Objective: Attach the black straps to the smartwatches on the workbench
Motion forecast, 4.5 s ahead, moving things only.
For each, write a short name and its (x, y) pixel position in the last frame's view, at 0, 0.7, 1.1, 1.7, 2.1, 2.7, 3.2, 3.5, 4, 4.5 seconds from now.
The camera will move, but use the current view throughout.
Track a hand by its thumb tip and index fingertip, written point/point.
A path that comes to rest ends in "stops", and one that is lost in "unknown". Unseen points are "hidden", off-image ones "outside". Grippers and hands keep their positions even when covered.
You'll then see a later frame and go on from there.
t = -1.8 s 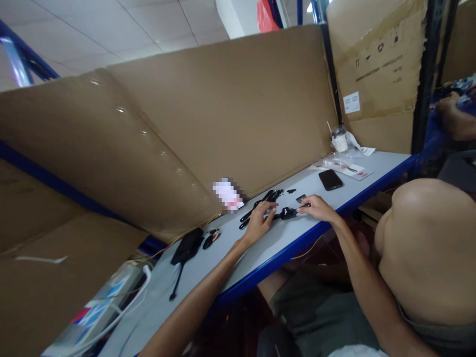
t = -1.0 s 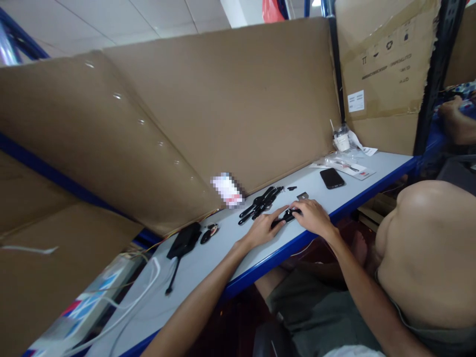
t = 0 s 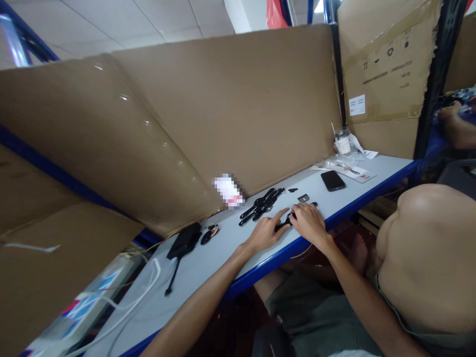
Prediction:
black smartwatch with strap: (288, 219) (292, 219) (291, 217) (292, 216) (291, 216) (290, 218) (292, 216) (288, 212) (280, 204) (270, 197)
left hand: (288, 225)/(289, 209) (289, 225)/(289, 208) (288, 222)/(286, 204) (287, 222)/(285, 203) (288, 222)/(285, 204) (288, 223)/(287, 206) (287, 220)/(290, 212) (282, 216)/(284, 209) (274, 212)/(272, 204) (263, 206)/(259, 204)
right hand: (291, 215)/(290, 214) (302, 209)/(296, 196) (299, 215)/(290, 192) (302, 218)/(295, 186) (301, 211)/(295, 207) (293, 213)/(291, 212) (305, 202)/(303, 202) (310, 205)/(305, 205) (306, 206)/(301, 205) (305, 206)/(301, 206)

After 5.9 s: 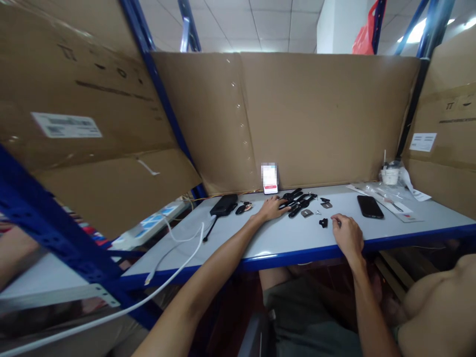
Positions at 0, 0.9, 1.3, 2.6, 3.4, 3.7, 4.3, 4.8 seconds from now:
black smartwatch with strap: (292, 197) (291, 198) (291, 198) (286, 195) (310, 207) (306, 212) (317, 215) (311, 214)
small gray square plate: (306, 213) (306, 213) (306, 213) (307, 226) (312, 235) (315, 247) (322, 221) (326, 225)
small black clip piece: (324, 222) (323, 223) (324, 222) (335, 216) stops
left hand: (288, 207)/(287, 200) (290, 207)/(283, 206) (288, 206)/(283, 206) (285, 193)/(286, 201) (315, 203)/(316, 205) (308, 207)/(313, 213) (320, 208)/(317, 220) (313, 212)/(317, 215)
right hand: (336, 219)/(331, 219) (326, 225)/(324, 220) (326, 225)/(325, 218) (302, 240)/(300, 229) (321, 252)/(311, 239) (320, 250)/(310, 247) (327, 217)/(325, 223) (329, 226)/(324, 221)

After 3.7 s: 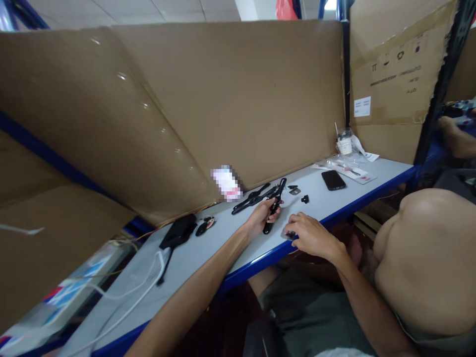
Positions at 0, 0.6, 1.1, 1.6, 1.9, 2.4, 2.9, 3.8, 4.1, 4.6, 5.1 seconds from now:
black smartwatch with strap: (275, 204) (285, 205) (281, 204) (287, 203) (286, 203) (289, 203) (287, 204) (288, 202) stops
small gray square plate: (292, 235) (292, 208) (299, 210) (305, 198) (299, 200) (305, 197) (296, 205) (295, 206) (294, 210) (297, 208) (295, 206)
left hand: (276, 199)/(282, 203) (286, 197)/(286, 209) (281, 202)/(286, 204) (287, 198)/(286, 208) (287, 197)/(286, 210) (287, 198)/(290, 210) (288, 197)/(286, 211) (288, 195)/(286, 211) (292, 198)/(289, 212) (298, 207)/(290, 213) (297, 205)/(290, 211)
right hand: (297, 237)/(286, 237) (294, 203)/(294, 209) (301, 210)/(295, 207) (300, 204)/(301, 195) (295, 204)/(298, 201) (297, 197)/(303, 200) (296, 201)/(300, 207) (293, 208)/(301, 211) (292, 209)/(302, 213) (291, 209)/(301, 210) (296, 205)/(301, 206)

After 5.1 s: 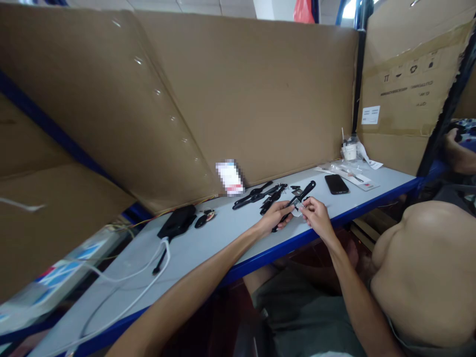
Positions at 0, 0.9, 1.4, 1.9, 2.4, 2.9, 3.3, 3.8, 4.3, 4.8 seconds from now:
black smartwatch with strap: (295, 203) (296, 204) (297, 204) (292, 202) (285, 201) (287, 203) (288, 206) (290, 198) stops
small gray square plate: (297, 207) (298, 206) (298, 206) (293, 200) (286, 199) hidden hidden hidden hidden hidden
small black clip piece: (306, 200) (306, 200) (306, 200) (306, 200) (306, 200) (294, 191) (294, 201) (294, 201) (294, 204) (295, 205)
left hand: (300, 206)/(293, 212) (301, 211)/(294, 215) (301, 212)/(293, 215) (297, 207)/(290, 209) (291, 204)/(285, 206) (292, 208)/(286, 210) (293, 211)/(284, 211) (295, 199)/(287, 207) (294, 202)/(286, 210) (297, 202)/(291, 209)
right hand: (299, 206)/(303, 208) (298, 205)/(300, 208) (298, 207)/(301, 209) (313, 198)/(310, 198) (306, 201)/(310, 201) (296, 192)/(298, 193) (291, 201)/(296, 199) (292, 200)/(297, 207) (291, 203)/(296, 209) (291, 201)/(300, 205)

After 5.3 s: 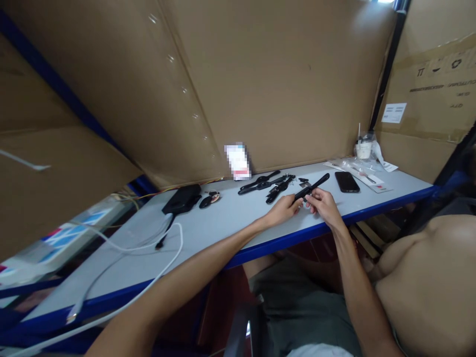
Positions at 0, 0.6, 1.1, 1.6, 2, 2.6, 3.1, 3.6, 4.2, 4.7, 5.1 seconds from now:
black smartwatch with strap: (306, 192) (298, 186) (301, 188) (301, 187) (305, 189) stops
small black clip piece: (306, 199) (299, 192) (303, 194) (304, 193) (305, 196) (305, 197) (305, 197) (306, 197) hidden hidden hidden
left hand: (306, 199)/(296, 212) (301, 188)/(293, 202) (303, 192)/(292, 208) (301, 193)/(290, 207) (304, 195)/(294, 208) (303, 195)/(294, 207) (304, 196)/(293, 207) (307, 200)/(294, 209) stops
right hand: (303, 195)/(310, 199) (301, 198)/(302, 193) (301, 199)/(302, 195) (302, 197)/(301, 198) (305, 195)/(306, 202) stops

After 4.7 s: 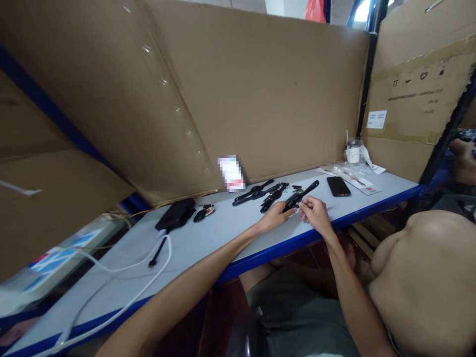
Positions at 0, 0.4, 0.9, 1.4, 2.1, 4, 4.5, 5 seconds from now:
black smartwatch with strap: (296, 198) (296, 198) (295, 198) (296, 198) (296, 198) hidden (268, 184) (266, 180)
right hand: (298, 202)/(301, 209) (298, 202)/(300, 209) (298, 203)/(300, 208) (298, 203)/(300, 209) (299, 203)/(301, 208) (291, 186)/(288, 187) (276, 188)/(271, 184) unknown

